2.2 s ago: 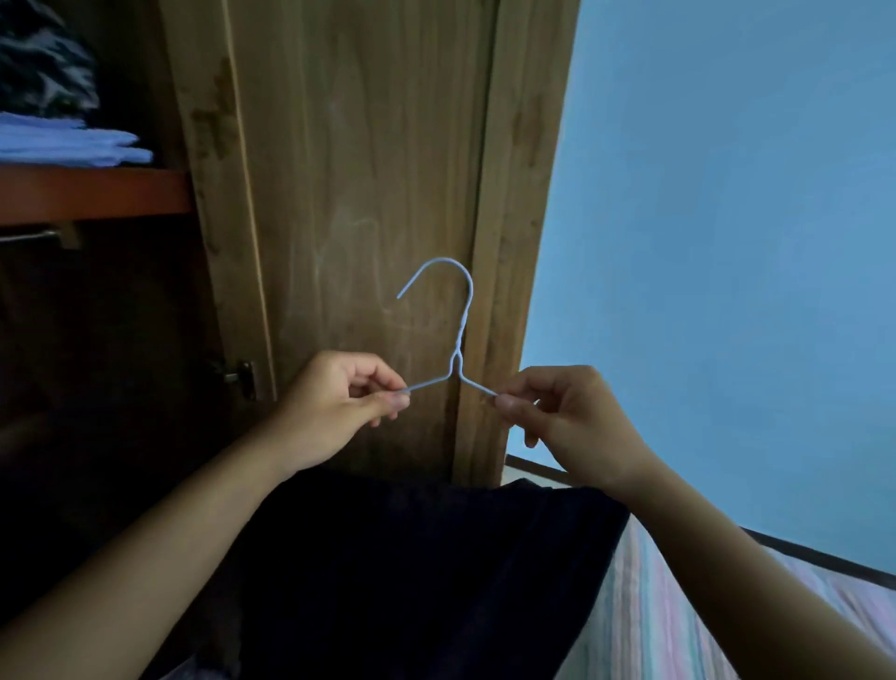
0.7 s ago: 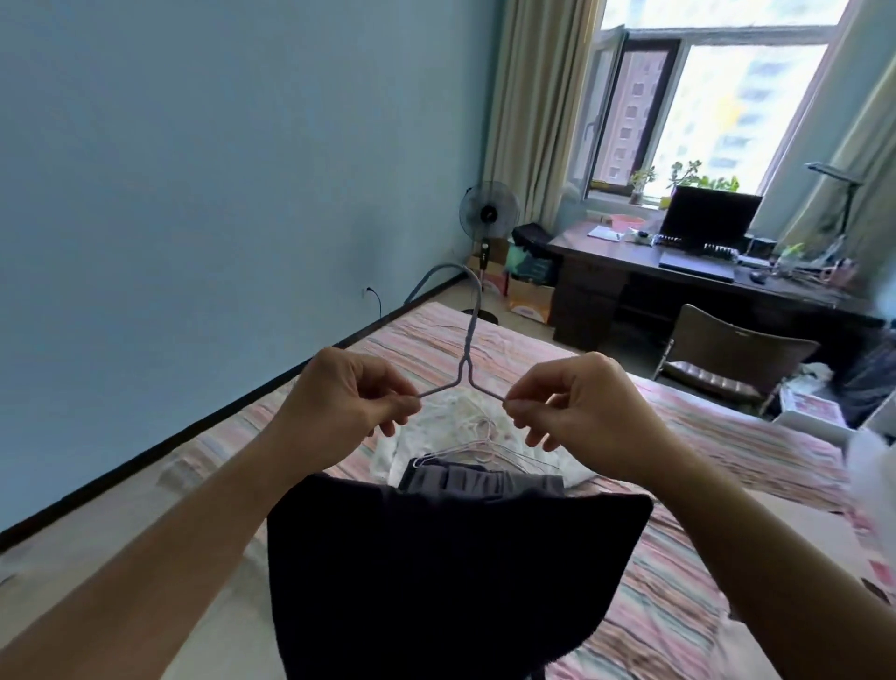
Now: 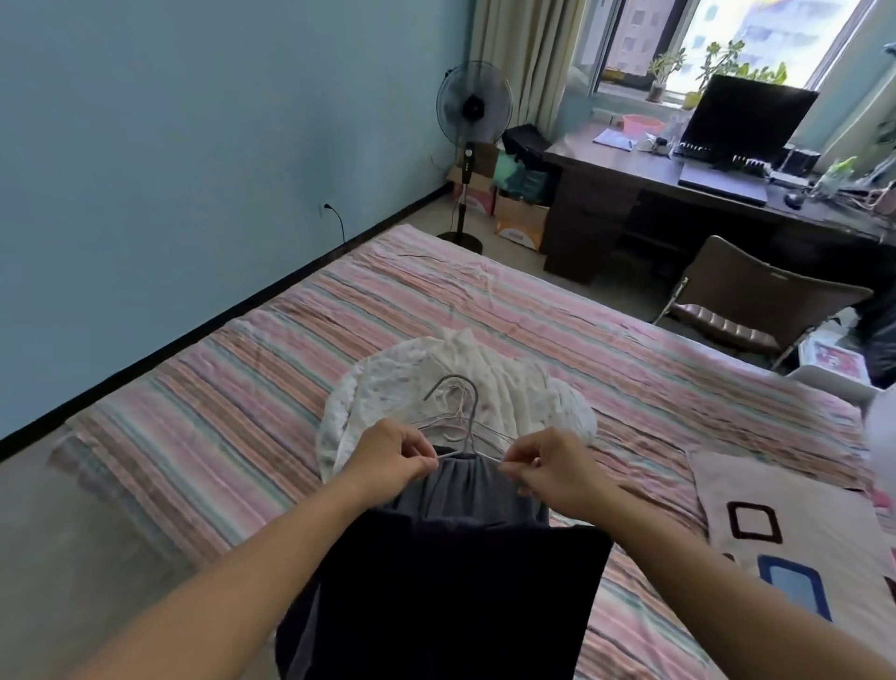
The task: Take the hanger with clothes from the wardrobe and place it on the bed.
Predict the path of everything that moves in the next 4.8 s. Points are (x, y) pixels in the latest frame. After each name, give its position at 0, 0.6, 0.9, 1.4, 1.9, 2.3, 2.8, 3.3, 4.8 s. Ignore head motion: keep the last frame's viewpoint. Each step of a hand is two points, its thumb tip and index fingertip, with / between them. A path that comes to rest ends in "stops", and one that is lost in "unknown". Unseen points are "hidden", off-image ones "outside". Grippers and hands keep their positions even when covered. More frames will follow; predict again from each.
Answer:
dark navy trousers on a light blue wire hanger: (455, 582) (466, 473) (474, 475) (469, 479) (437, 482) (437, 482) (437, 482) hidden hidden
left hand: (433, 465)/(435, 466) (448, 405)/(449, 406) (456, 443)/(431, 403) (466, 462)/(443, 414) (450, 396)/(428, 351) (364, 375)/(344, 325) outside unknown
right hand: (507, 470)/(507, 480) (494, 410)/(487, 412) (487, 415)/(481, 417) (479, 424)/(482, 423) (449, 393)/(451, 371) (352, 368)/(348, 330) outside unknown

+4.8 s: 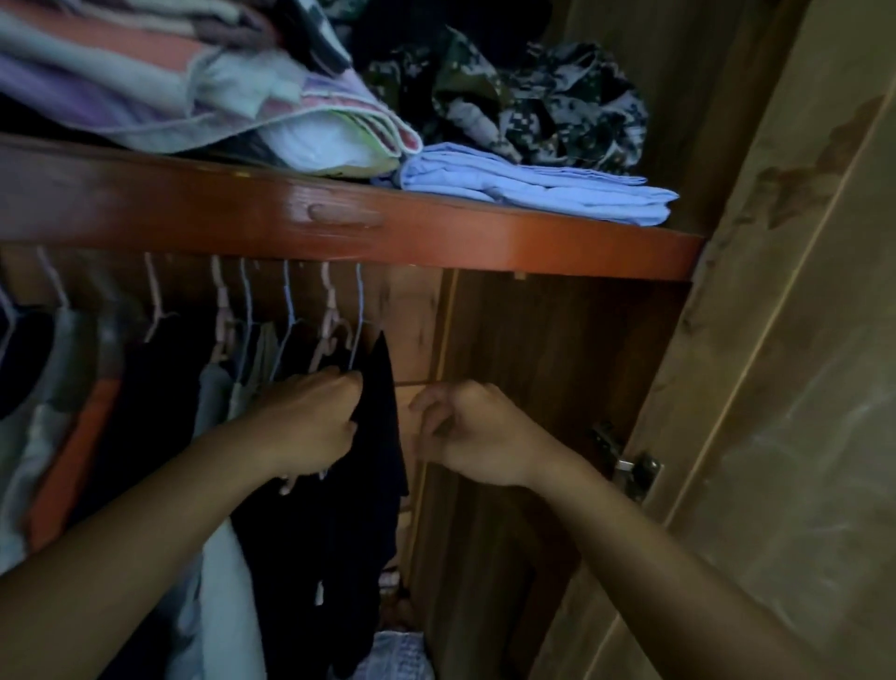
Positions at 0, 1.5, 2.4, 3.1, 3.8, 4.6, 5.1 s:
black trousers on a light blue wire hanger: (367, 484) (404, 498) outside hidden hidden hidden hidden
left hand: (356, 413)/(352, 404) (366, 393)/(359, 354) (605, 484)/(618, 492) unknown
right hand: (400, 442)/(407, 412) (449, 384)/(454, 388) (791, 570)/(787, 599) unknown

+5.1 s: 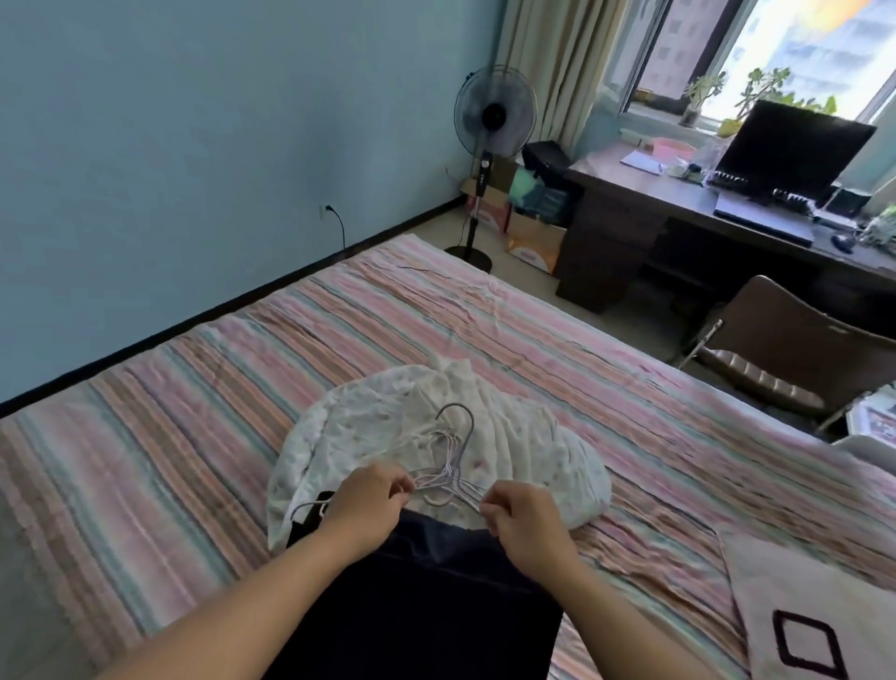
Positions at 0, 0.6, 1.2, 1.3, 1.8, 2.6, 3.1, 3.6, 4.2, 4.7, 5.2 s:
black trousers on a light blue wire hanger: (427, 610) (432, 572) (432, 572) (428, 566) (414, 580) stops
left hand: (408, 495)/(418, 493) (414, 560)/(426, 500) (415, 546)/(415, 499) (415, 523)/(412, 482) (407, 495)/(398, 418) unknown
right hand: (487, 506)/(488, 523) (474, 480)/(470, 487) (466, 484)/(471, 476) (462, 481)/(469, 465) (425, 505)/(428, 466) unknown

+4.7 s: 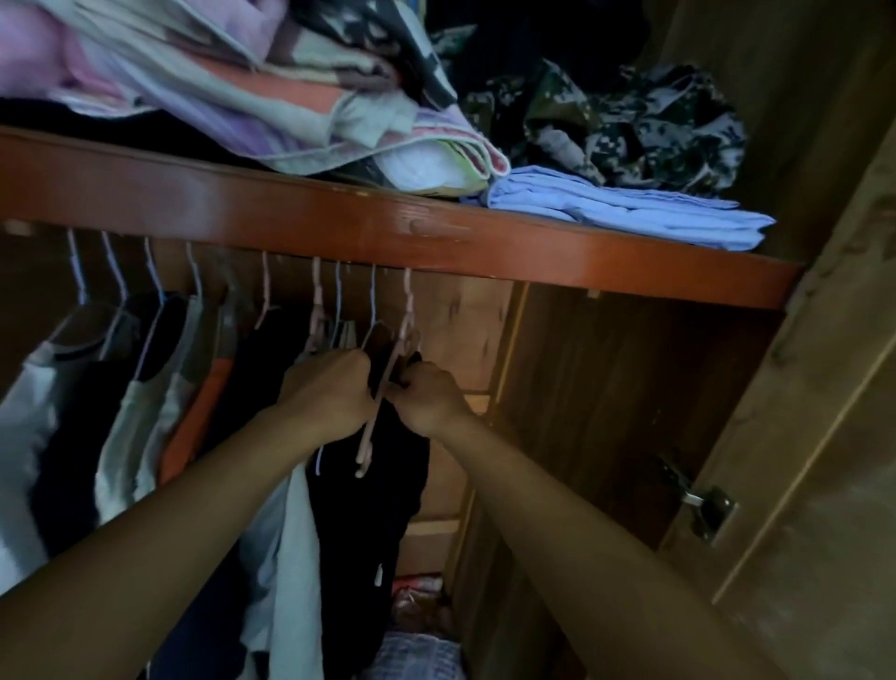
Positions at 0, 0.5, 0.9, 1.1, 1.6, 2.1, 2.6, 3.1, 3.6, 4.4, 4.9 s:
black trousers on a pink plastic hanger: (385, 484) (397, 486) (428, 476) (432, 478) (487, 535) (569, 663) outside hidden hidden hidden hidden
left hand: (365, 382)/(355, 397) (336, 381)/(321, 389) (361, 373)/(348, 378) (380, 371)/(376, 366) (453, 387)/(461, 353) (577, 457)/(582, 460) outside unknown
right hand: (381, 381)/(392, 403) (404, 361)/(412, 370) (452, 349)/(452, 358) (483, 355)/(477, 359) (546, 398)/(540, 410) (696, 534)/(708, 576) outside unknown

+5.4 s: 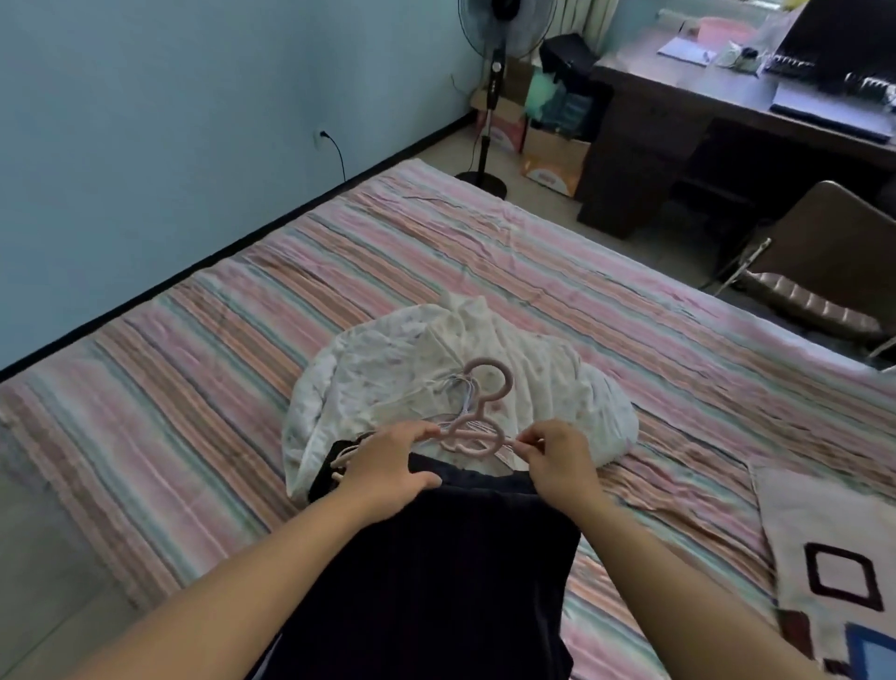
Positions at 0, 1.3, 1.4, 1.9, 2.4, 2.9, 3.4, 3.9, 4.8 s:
black trousers on a pink plastic hanger: (441, 568) (411, 552) stops
left hand: (441, 478)/(445, 427) (432, 440)/(408, 362) (415, 442)/(388, 358) outside unknown
right hand: (513, 444)/(514, 450) (467, 429)/(472, 407) (456, 429)/(461, 400) outside/(16, 583) unknown

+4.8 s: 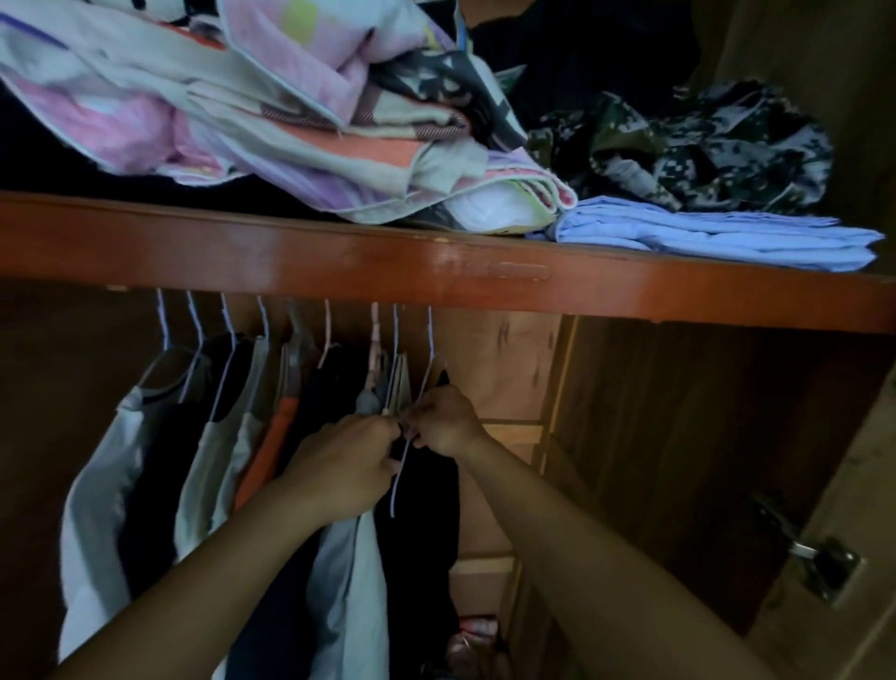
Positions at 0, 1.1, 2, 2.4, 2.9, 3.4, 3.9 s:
black trousers on a bent light blue wire hanger: (420, 519) (488, 602) hidden hidden hidden hidden hidden
left hand: (399, 452)/(397, 440) (457, 449)/(459, 423) outside unknown
right hand: (410, 416)/(412, 431) (561, 466)/(552, 480) outside unknown

